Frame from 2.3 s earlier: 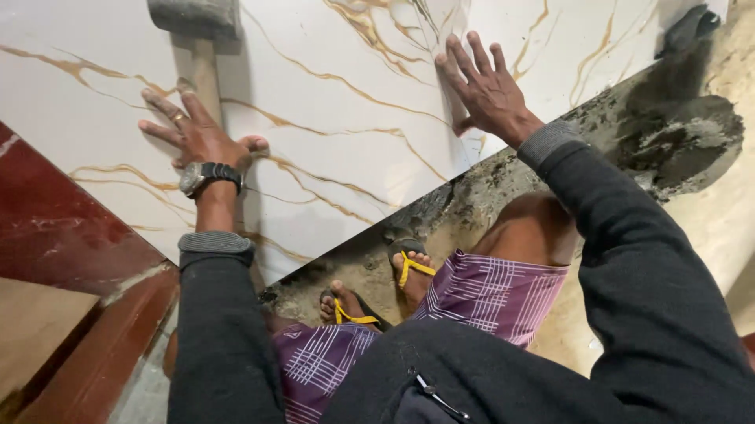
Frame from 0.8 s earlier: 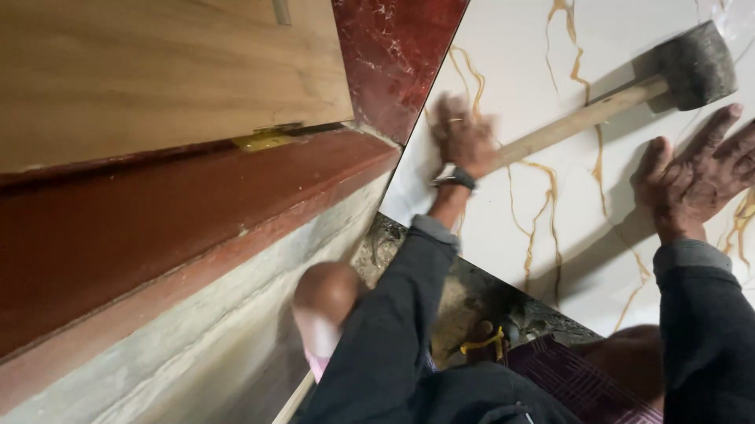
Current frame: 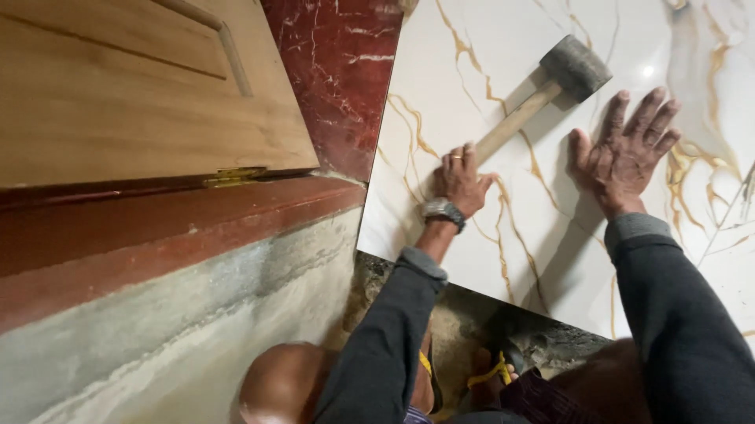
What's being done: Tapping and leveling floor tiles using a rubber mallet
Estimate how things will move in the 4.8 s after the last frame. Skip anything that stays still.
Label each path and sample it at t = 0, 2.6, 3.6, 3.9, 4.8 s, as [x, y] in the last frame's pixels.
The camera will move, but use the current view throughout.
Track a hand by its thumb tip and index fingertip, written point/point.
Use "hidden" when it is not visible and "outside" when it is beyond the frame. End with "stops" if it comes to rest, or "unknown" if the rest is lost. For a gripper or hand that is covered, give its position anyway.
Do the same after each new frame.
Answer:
rubber mallet with wooden handle: [540, 99] [582, 143] [559, 113] [576, 107] [552, 127]
left hand: [497, 175]/[472, 143] [555, 211]/[556, 231] [558, 174]/[554, 200] [554, 165]/[550, 199] [546, 179]/[541, 208]
right hand: [576, 130]/[626, 92] [651, 228]/[674, 206] [641, 230]/[662, 140] stops

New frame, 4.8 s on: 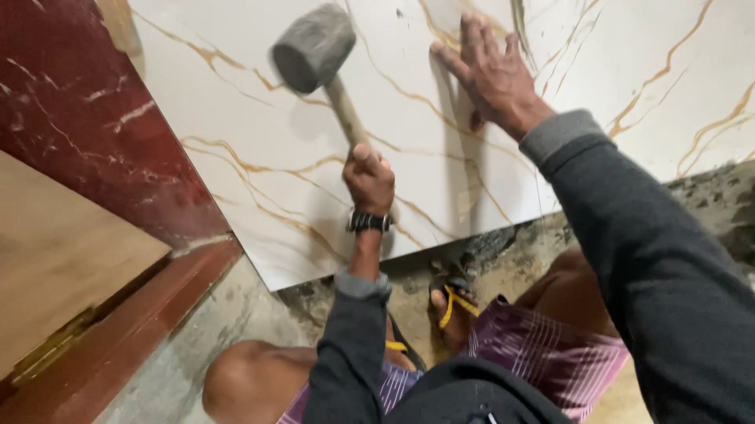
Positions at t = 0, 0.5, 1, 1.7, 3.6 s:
rubber mallet with wooden handle: [334, 93] [347, 90] [292, 98] stops
left hand: [363, 143]/[383, 166] [352, 139]/[377, 167] [372, 171]/[333, 124] [404, 198]/[387, 111] [409, 199]/[396, 116]
right hand: [473, 128]/[435, 42] [474, 128]/[437, 43] [476, 127]/[442, 40] [524, 119]/[510, 15] [507, 86]/[523, 16]

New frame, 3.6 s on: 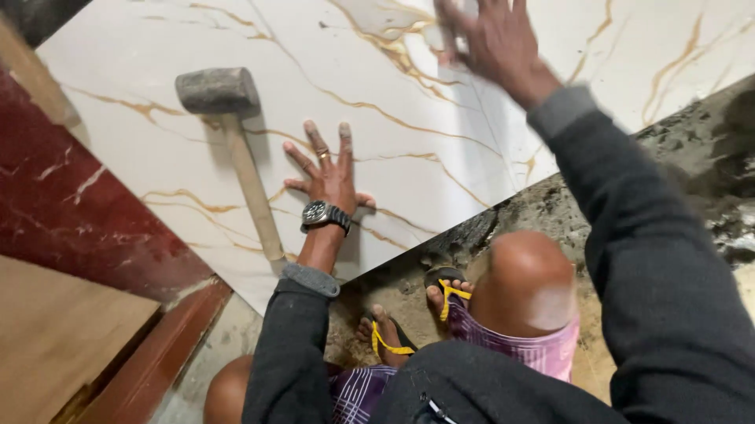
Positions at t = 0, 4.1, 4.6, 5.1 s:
rubber mallet with wooden handle: [234, 132] [372, 244] [378, 220] [355, 227]
left hand: [376, 204]/[343, 125] [393, 255]/[390, 258] [401, 259]/[397, 269] [391, 254]/[391, 261]
right hand: [445, 72]/outside [580, 200]/[516, 125] unknown

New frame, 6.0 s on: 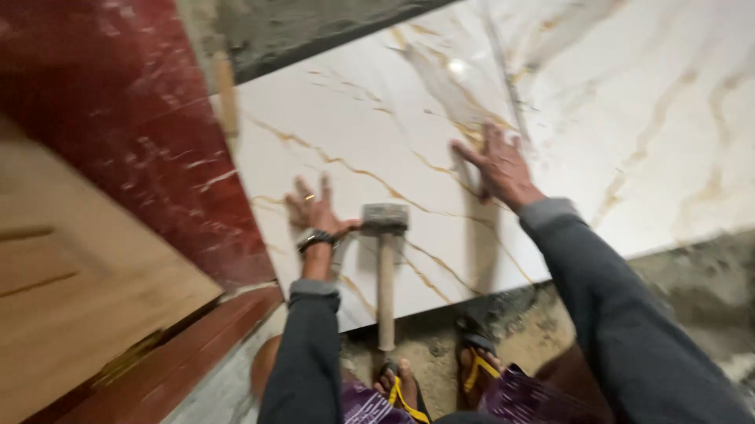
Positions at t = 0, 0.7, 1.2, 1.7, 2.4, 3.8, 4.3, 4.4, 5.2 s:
rubber mallet with wooden handle: [386, 250] [386, 250] [386, 250] [386, 250] [386, 250] [386, 250] [386, 250] [386, 250] [396, 232]
left hand: [362, 225]/[325, 174] [356, 215]/[323, 153] [347, 217]/[320, 155] [355, 212]/[327, 148] [364, 229]/[333, 175] [263, 143]/[225, 129] [254, 142]/[231, 136] [252, 145]/[231, 141] [405, 256]/[394, 256]
right hand: [483, 194]/[455, 142] [484, 209]/[453, 142] [481, 200]/[450, 147] [493, 209]/[457, 142] [401, 66]/[449, 23] [416, 49]/[463, 26] stops

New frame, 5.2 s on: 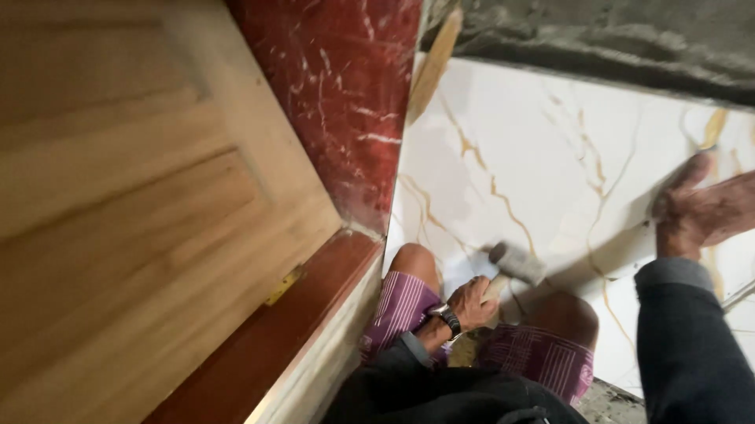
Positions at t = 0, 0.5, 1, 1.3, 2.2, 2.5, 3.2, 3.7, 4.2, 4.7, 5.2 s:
rubber mallet with wooden handle: [500, 283] [436, 185] [432, 166] [447, 168] [448, 161] [462, 158] [461, 151] [482, 165] stops
left hand: [494, 300]/[485, 290] [436, 228]/[424, 222] [432, 197]/[418, 201] [436, 204]/[425, 203] [443, 190]/[429, 189] [449, 191]/[436, 186] [455, 185]/[436, 176] [440, 166]/[407, 144] [446, 166]/[420, 146] [505, 187]/[471, 148] [485, 192]/[471, 144]

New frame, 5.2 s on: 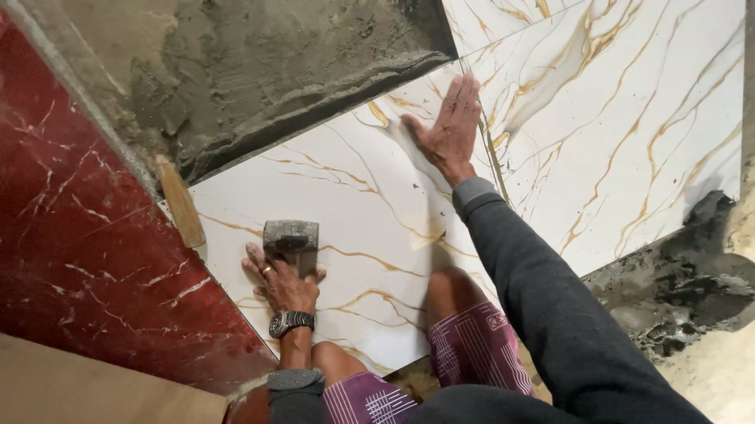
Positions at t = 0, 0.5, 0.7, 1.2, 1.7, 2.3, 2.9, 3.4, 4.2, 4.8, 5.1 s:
rubber mallet with wooden handle: [291, 257] [291, 257] [291, 257] [291, 257] [288, 262] [335, 235] [313, 228] [300, 240] [315, 240] [317, 234] [328, 235]
left hand: [313, 277]/[269, 254] [312, 276]/[268, 253] [311, 276]/[265, 253] [319, 272]/[274, 255] [301, 284]/[285, 284] [352, 259]/[343, 262] [332, 248]/[329, 252] [330, 253]/[326, 257] [326, 259]/[325, 265] [336, 255]/[340, 261] [342, 253]/[340, 256]
right hand: [397, 119]/[457, 76] [414, 127]/[457, 96] [422, 142]/[464, 114] [436, 209]/[457, 168] [451, 229]/[426, 159] [446, 224]/[425, 157] stops

